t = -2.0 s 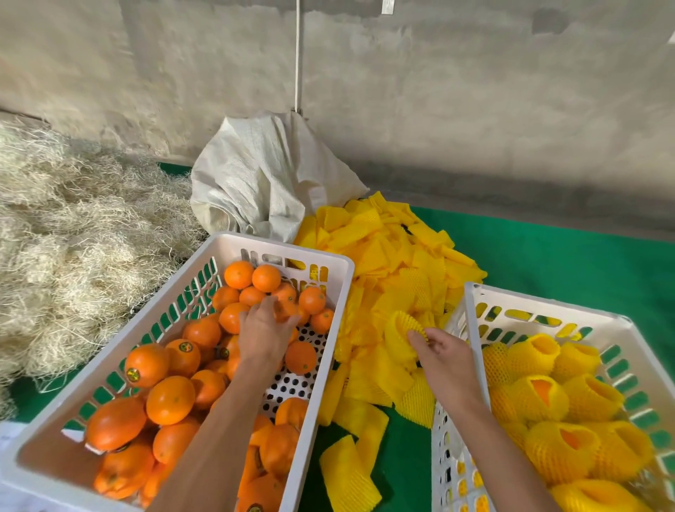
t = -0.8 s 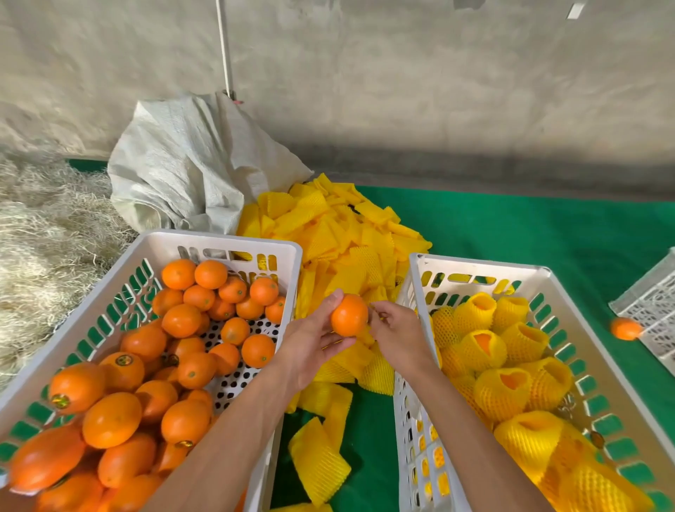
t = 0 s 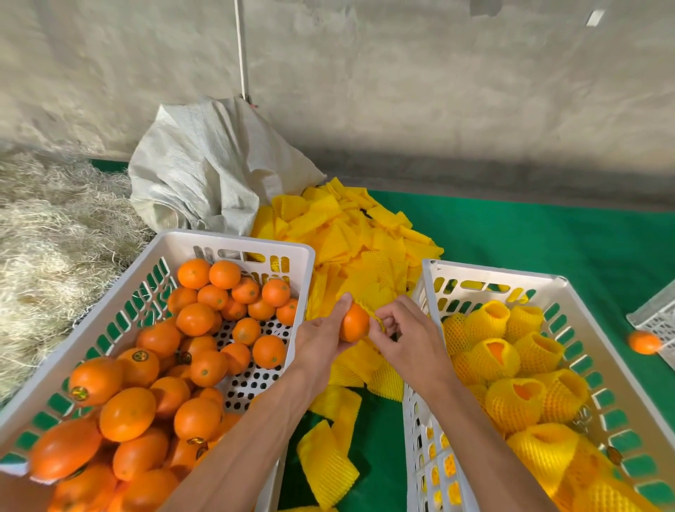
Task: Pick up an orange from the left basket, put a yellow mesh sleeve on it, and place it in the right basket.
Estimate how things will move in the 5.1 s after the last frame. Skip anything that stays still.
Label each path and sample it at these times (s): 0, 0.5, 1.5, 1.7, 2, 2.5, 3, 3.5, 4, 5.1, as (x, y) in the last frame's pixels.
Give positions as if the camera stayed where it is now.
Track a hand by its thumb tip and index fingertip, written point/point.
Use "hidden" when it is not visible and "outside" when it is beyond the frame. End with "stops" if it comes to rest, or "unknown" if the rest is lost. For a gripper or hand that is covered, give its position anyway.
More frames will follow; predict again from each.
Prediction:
orange: (353, 323) (361, 312) (354, 316) (347, 310) (340, 309) (357, 312) (341, 315) (359, 323) (367, 324) hidden
yellow mesh sleeve: (368, 315) (370, 299) (356, 299) (357, 295) (357, 296) (357, 295) (349, 299) (359, 315) (369, 319) (569, 501)
left hand: (348, 296)/(349, 319) (368, 319)/(358, 313) (378, 325)/(356, 312) (371, 310)/(344, 309) (354, 308)/(339, 296) (368, 316)/(344, 297) (354, 306)/(338, 297) (367, 324)/(340, 318) (376, 348)/(363, 296) (366, 352)/(363, 337)
right hand: (372, 321)/(379, 323) (380, 316)/(383, 304) (377, 318)/(375, 303) (384, 314)/(385, 305) (361, 323)/(374, 306) (381, 320)/(380, 299) (365, 325)/(374, 312) (373, 332)/(371, 334) (370, 303)/(384, 284) outside/(565, 462)

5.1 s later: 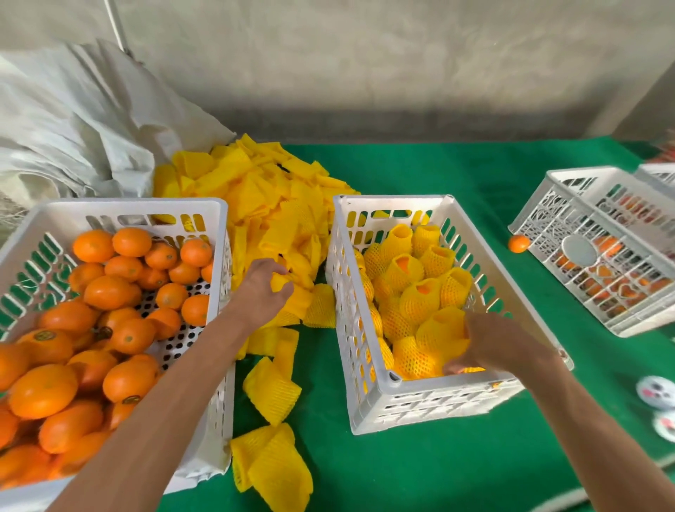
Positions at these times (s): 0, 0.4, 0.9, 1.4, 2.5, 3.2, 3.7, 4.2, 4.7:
orange: (133, 335) (133, 335) (133, 335) (133, 335) (133, 335) (133, 335) (133, 335) (117, 320) (236, 225)
yellow mesh sleeve: (271, 391) (271, 391) (271, 391) (271, 391) (267, 402) (274, 266) (282, 260) (277, 270) (282, 265)
left hand: (291, 285)/(287, 273) (293, 285)/(288, 277) (295, 324)/(290, 317) (300, 380)/(284, 348) (269, 396)/(270, 371) (260, 255)/(267, 280) (272, 261)/(272, 248) (153, 337)/(143, 318) (256, 231)/(233, 216)
right hand: (442, 373)/(455, 332) (431, 377)/(444, 331) (398, 283)/(420, 295) (283, 273)/(300, 280) (275, 295)/(291, 305) (272, 263)/(276, 276) (292, 244)/(292, 256) (277, 257)/(285, 270) (283, 256)/(288, 257)

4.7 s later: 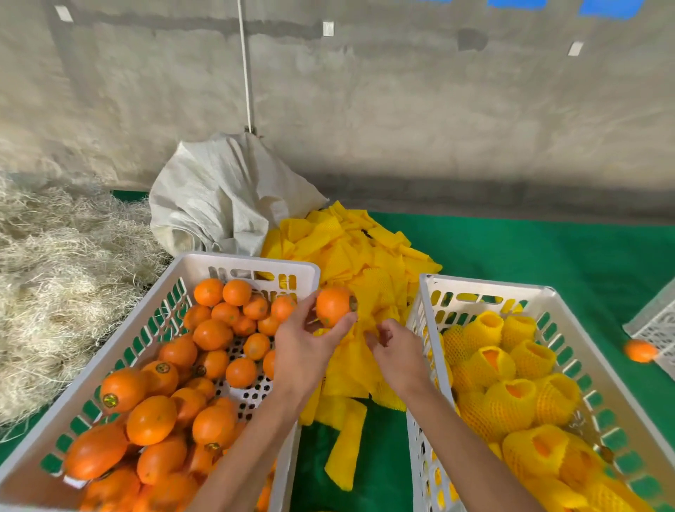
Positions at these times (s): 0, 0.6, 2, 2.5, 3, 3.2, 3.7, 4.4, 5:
orange: (335, 304) (359, 328) (350, 332) (368, 319) (464, 295) (446, 312) (449, 321) stops
yellow mesh sleeve: (364, 340) (373, 340) (355, 321) (369, 315) (464, 293) (444, 310) (448, 319) stops
yellow mesh sleeve: (346, 445) (346, 445) (346, 445) (346, 445) (346, 445) (346, 445) (346, 445) (344, 459) (355, 320)
left hand: (353, 312)/(332, 291) (354, 320)/(359, 323) (363, 327)/(338, 322) (367, 340)/(355, 297) (360, 335)/(357, 331) (362, 338)/(359, 334) (360, 349)/(364, 352) (358, 453)/(351, 435) (358, 342)/(342, 301)
right hand: (367, 331)/(371, 333) (379, 327)/(370, 324) (374, 339)/(374, 336) (377, 305)/(391, 291) (447, 293)/(481, 288) (433, 317)/(459, 301) (439, 324)/(466, 315) (411, 299)/(409, 298) (367, 322)/(363, 318)

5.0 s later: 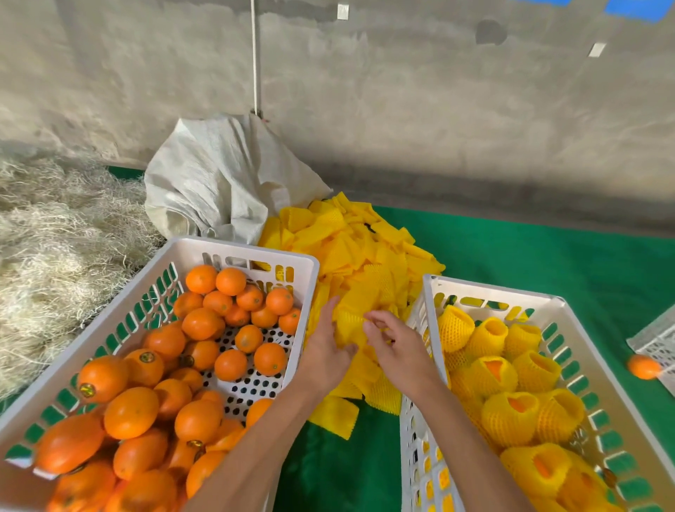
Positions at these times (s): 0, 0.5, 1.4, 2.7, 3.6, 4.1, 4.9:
orange: (231, 365) (231, 365) (231, 365) (259, 293) (354, 329) (350, 322) (362, 326)
yellow mesh sleeve: (353, 320) (364, 331) (367, 340) (372, 331) (355, 326) (349, 321) (363, 328)
left hand: (355, 343)/(341, 298) (362, 325)/(364, 309) (339, 331)/(346, 327) (280, 294)/(244, 279) (358, 321)/(362, 301) (334, 311)/(350, 311) (345, 307)/(363, 312)
right hand: (367, 323)/(362, 318) (363, 336)/(365, 324) (380, 314)/(366, 314) (392, 311)/(387, 310) (352, 347)/(361, 320) (378, 318)/(374, 308) (387, 315)/(377, 314)

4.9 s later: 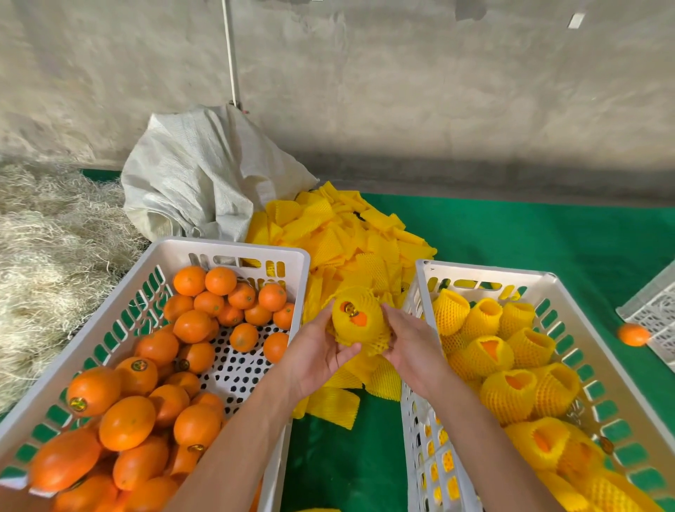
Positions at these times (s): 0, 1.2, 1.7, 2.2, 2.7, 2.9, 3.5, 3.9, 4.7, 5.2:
orange: (358, 318) (452, 335) (453, 339) stops
yellow mesh sleeve: (359, 320) (450, 333) (453, 344) stops
orange: (276, 347) (276, 347) (276, 347) (276, 347) (269, 323) (270, 283) (341, 282) (353, 285) (347, 275) (376, 293)
yellow mesh sleeve: hidden (356, 359) (356, 359) (356, 359) (337, 348) (338, 335) (352, 289) (357, 287) (380, 298) (380, 296)
left hand: (339, 300)/(357, 303) (334, 299)/(353, 307) (285, 289)/(294, 295) (282, 336)/(272, 332) (276, 325)/(271, 322) (279, 273)/(261, 274) (349, 275)/(338, 272) (345, 284)/(344, 273) (351, 280)/(352, 286) (350, 278)/(355, 283)
right hand: (382, 305)/(372, 304) (434, 331)/(464, 322) (438, 311)/(458, 306) (354, 311)/(348, 302) (348, 357)/(342, 330) (339, 326)/(346, 321) (348, 289)/(351, 291) (348, 295)/(347, 279) (381, 295)/(382, 288) (358, 315)/(360, 303)

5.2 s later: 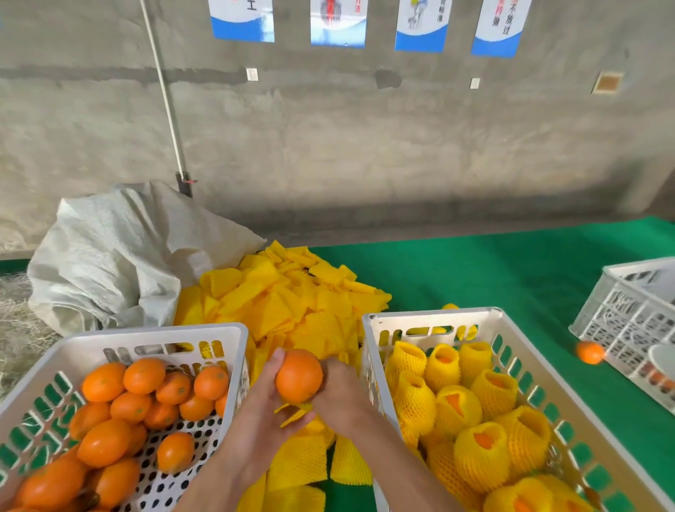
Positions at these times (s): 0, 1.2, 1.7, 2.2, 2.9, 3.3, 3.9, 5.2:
orange: (298, 376) (282, 392) (279, 379) (262, 387) (272, 379) (276, 379) (276, 380) (324, 358)
yellow mesh sleeve: (323, 366) (298, 371) (289, 353) (285, 373) (276, 358) (280, 358) (280, 358) (322, 347)
left hand: (283, 354)/(295, 355) (278, 364)/(290, 378) (309, 374)/(266, 381) (286, 358)/(267, 372) (294, 369)/(262, 368) (302, 364)/(269, 352) (292, 363)/(258, 348) (281, 355)/(290, 333)
right hand: (303, 392)/(304, 375) (301, 366)/(304, 354) (316, 358)/(315, 350) (303, 358)/(298, 350) (313, 356)/(305, 342) (302, 368)/(303, 337) (302, 372)/(304, 342) (304, 358)/(342, 311)

